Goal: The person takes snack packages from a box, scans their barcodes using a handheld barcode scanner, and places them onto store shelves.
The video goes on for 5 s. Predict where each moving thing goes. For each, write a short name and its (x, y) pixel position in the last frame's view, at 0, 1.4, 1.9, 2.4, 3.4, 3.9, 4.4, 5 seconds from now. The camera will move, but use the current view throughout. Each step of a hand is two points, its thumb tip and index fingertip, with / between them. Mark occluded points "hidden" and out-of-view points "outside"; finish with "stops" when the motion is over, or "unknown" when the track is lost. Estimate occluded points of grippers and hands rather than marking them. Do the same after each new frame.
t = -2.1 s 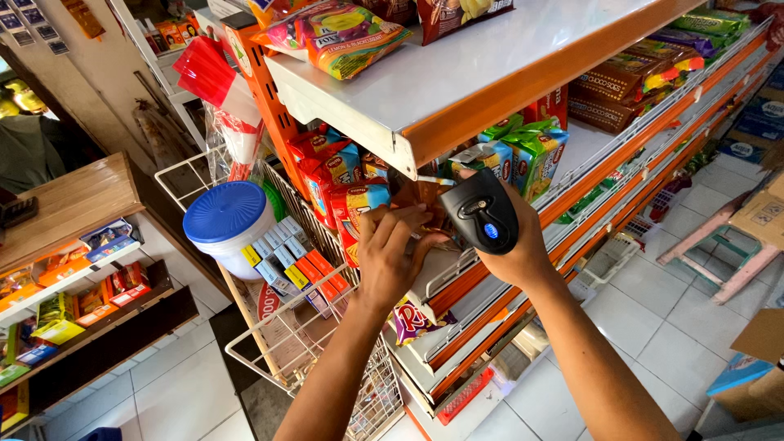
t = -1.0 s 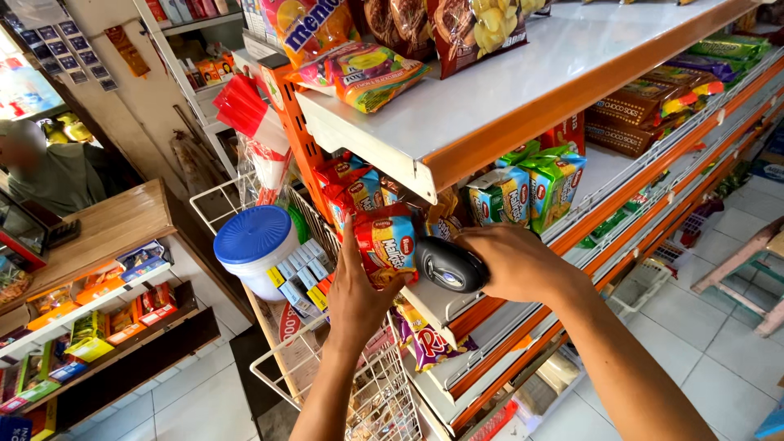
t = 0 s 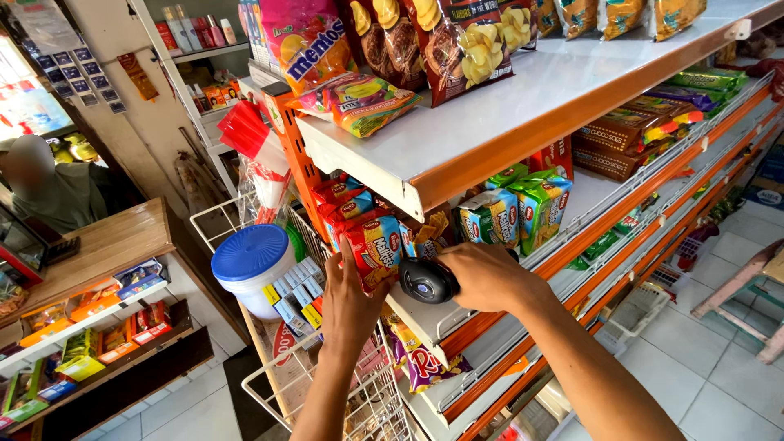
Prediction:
black handheld barcode scanner: (428, 281) (739, 346) outside outside outside outside outside outside
left hand: (390, 283)/(338, 238) (722, 329)/(699, 300) outside outside outside (783, 212)/(780, 215) outside outside
right hand: (456, 292)/(443, 275) (748, 343)/(711, 357) outside outside outside outside outside outside

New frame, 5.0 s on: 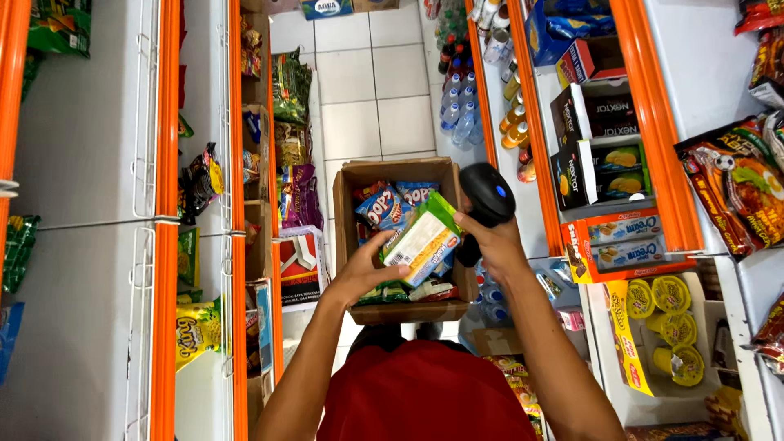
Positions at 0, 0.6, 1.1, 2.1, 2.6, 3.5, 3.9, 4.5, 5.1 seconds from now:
black handheld barcode scanner: (486, 198) (479, 220) (448, 206) (451, 227) (426, 254) outside outside outside outside
green Malkist cracker pack: (423, 240) (396, 238) (389, 244) (369, 237) (366, 310) outside outside outside hidden
left hand: (408, 269)/(397, 230) (407, 263)/(377, 217) (372, 258)/(344, 224) (362, 258)/(334, 220) (365, 325)/(315, 282) outside outside outside unknown
right hand: (458, 219)/(467, 203) (451, 236)/(460, 220) (425, 238)/(432, 211) (430, 247)/(432, 233) (408, 285)/(408, 257) outside outside outside outside

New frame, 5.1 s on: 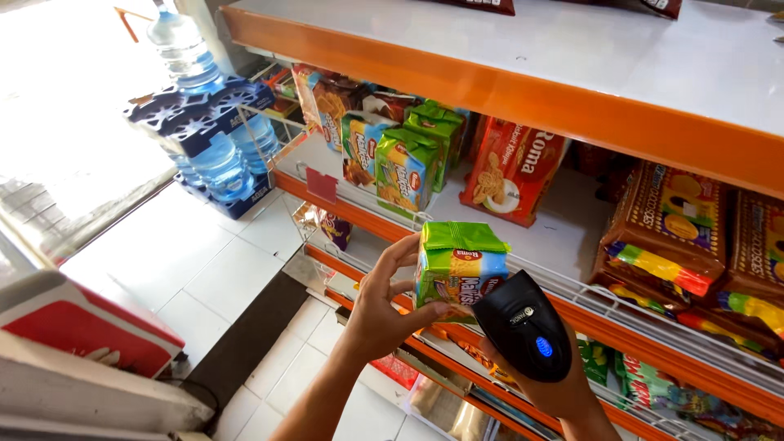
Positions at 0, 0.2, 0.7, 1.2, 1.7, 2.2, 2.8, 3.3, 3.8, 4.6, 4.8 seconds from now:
black handheld barcode scanner: (523, 326) (498, 310) (472, 238) (470, 238) (476, 243) (465, 244) (463, 249) (600, 387) outside outside outside
green Malkist cracker pack: (461, 269) (471, 230) (477, 180) (476, 174) (475, 176) (466, 177) (453, 190) (425, 172) hidden hidden hidden
left hand: (445, 309)/(420, 236) (461, 276)/(432, 201) (433, 220)/(438, 175) (434, 219)/(432, 184) (433, 220)/(441, 201) (434, 226)/(444, 206) (427, 226)/(425, 211) (494, 347)/(493, 345) outside outside outside
right hand: (483, 348)/(493, 315) (469, 326)/(494, 251) (446, 265)/(461, 226) (447, 264)/(460, 229) (446, 266)/(502, 200) (444, 267)/(469, 217) (436, 275)/(451, 239) (552, 412)/(558, 371) outside outside outside

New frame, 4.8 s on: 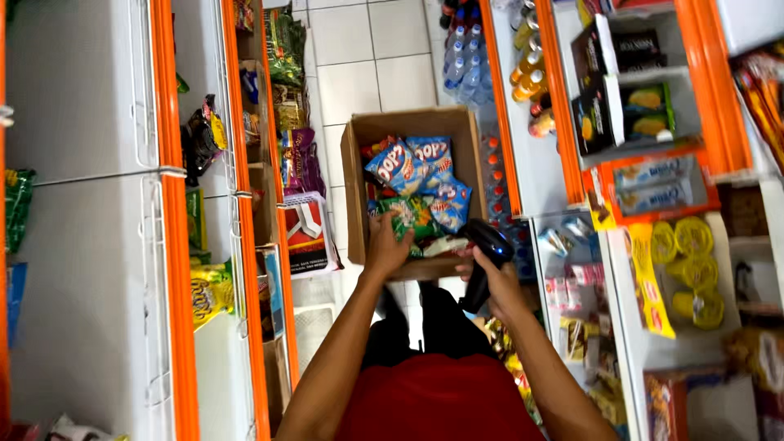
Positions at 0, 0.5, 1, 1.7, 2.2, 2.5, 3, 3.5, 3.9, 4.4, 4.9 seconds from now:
black handheld barcode scanner: (486, 252) (475, 210) (471, 174) (477, 172) (479, 171) (476, 169) (481, 172) (498, 180) (489, 183) (474, 185) (453, 199)
green Maxicorn snack bag: (410, 217) (417, 215) (417, 205) (419, 205) (427, 208) (422, 206) (423, 209) (347, 202) (382, 201) (407, 209) (414, 232)
left hand: (411, 231)/(397, 211) (412, 221)/(379, 194) (406, 213)/(369, 185) (406, 203)/(401, 192) (423, 212)/(413, 198) (417, 211)/(410, 198) (415, 208)/(412, 206) (337, 208)/(342, 203) (377, 204)/(372, 195) (406, 208)/(395, 204) (412, 228)/(400, 217)
right hand: (477, 251)/(471, 245) (463, 218)/(462, 212) (445, 201)/(453, 186) (457, 195)/(460, 184) (453, 208)/(459, 181) (452, 203)/(459, 179) (455, 202)/(462, 186) (487, 184)/(482, 186) (477, 190)/(472, 190) (461, 200)/(458, 194) (441, 227)/(448, 221)

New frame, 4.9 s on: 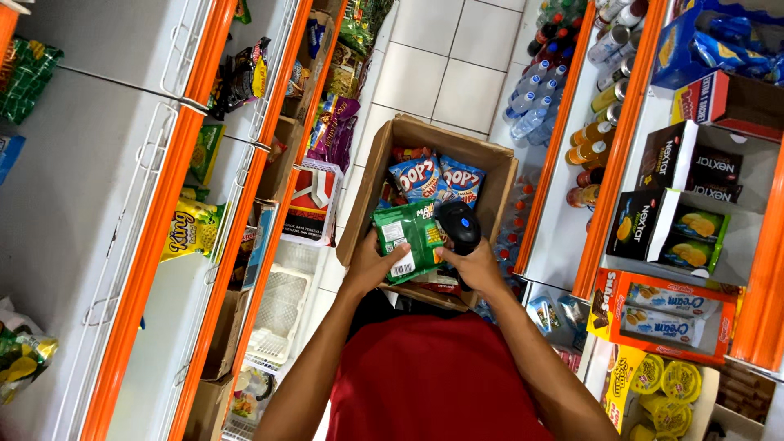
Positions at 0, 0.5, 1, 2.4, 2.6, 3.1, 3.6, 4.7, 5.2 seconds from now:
black handheld barcode scanner: (457, 228) (461, 212) (429, 203) (415, 191) stops
green Maxicorn snack bag: (410, 241) (394, 214) stops
open cardboard box of snacks: (430, 211) (433, 203) (433, 197) (419, 191) (422, 193) (419, 184) (424, 180) (430, 151) (433, 131)
left hand: (408, 246)/(398, 229) (377, 233)/(357, 203) (371, 233)/(367, 213) (362, 225)/(351, 202) (365, 228)/(354, 206) (361, 213)/(357, 196) (364, 207)/(359, 191) (365, 178)/(360, 165) (370, 165)/(365, 150)
right hand: (438, 250)/(447, 245) (447, 234)/(461, 217) (419, 226)/(434, 211) (470, 213)/(477, 201) (471, 215)/(479, 203) (471, 207)/(480, 191) (472, 206)/(482, 191) (481, 179)/(489, 162) (484, 155)/(487, 144)

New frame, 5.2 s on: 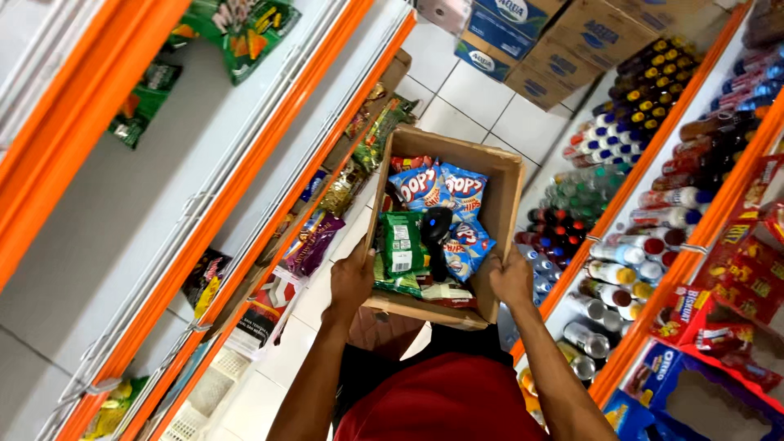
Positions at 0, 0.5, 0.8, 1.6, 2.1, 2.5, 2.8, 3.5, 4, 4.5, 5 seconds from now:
black handheld barcode scanner: (435, 233) (435, 233) (435, 233) (435, 233) (435, 233) (436, 113) (435, 120) (438, 78) (412, 107) (410, 142) (436, 154)
green Maxicorn snack bag: (403, 244) (403, 244) (403, 244) (403, 244) (403, 244) (416, 121) (417, 135) (403, 113) (374, 140) (377, 173) (399, 185)
open cardboard box of snacks: (443, 227) (444, 186) (446, 151) (440, 143) (444, 122) (449, 131) stops
left hand: (371, 253)/(369, 235) (364, 197)/(362, 181) (383, 145)/(383, 131) (395, 133)/(394, 125) (401, 126)/(398, 114) (422, 126)/(402, 108) (417, 135)/(398, 114) (404, 129)/(392, 119) (375, 159)/(368, 150) (381, 190)/(372, 180) (391, 196)/(392, 189)
right hand: (495, 257)/(499, 245) (490, 210)/(495, 197) (486, 167)/(490, 159) (470, 139)/(475, 130) (474, 117)/(484, 104) (430, 127)/(441, 116) (432, 141)/(440, 128) (434, 109)/(430, 111) (401, 148)/(405, 122) (400, 177)/(399, 151) (418, 185)/(421, 162)

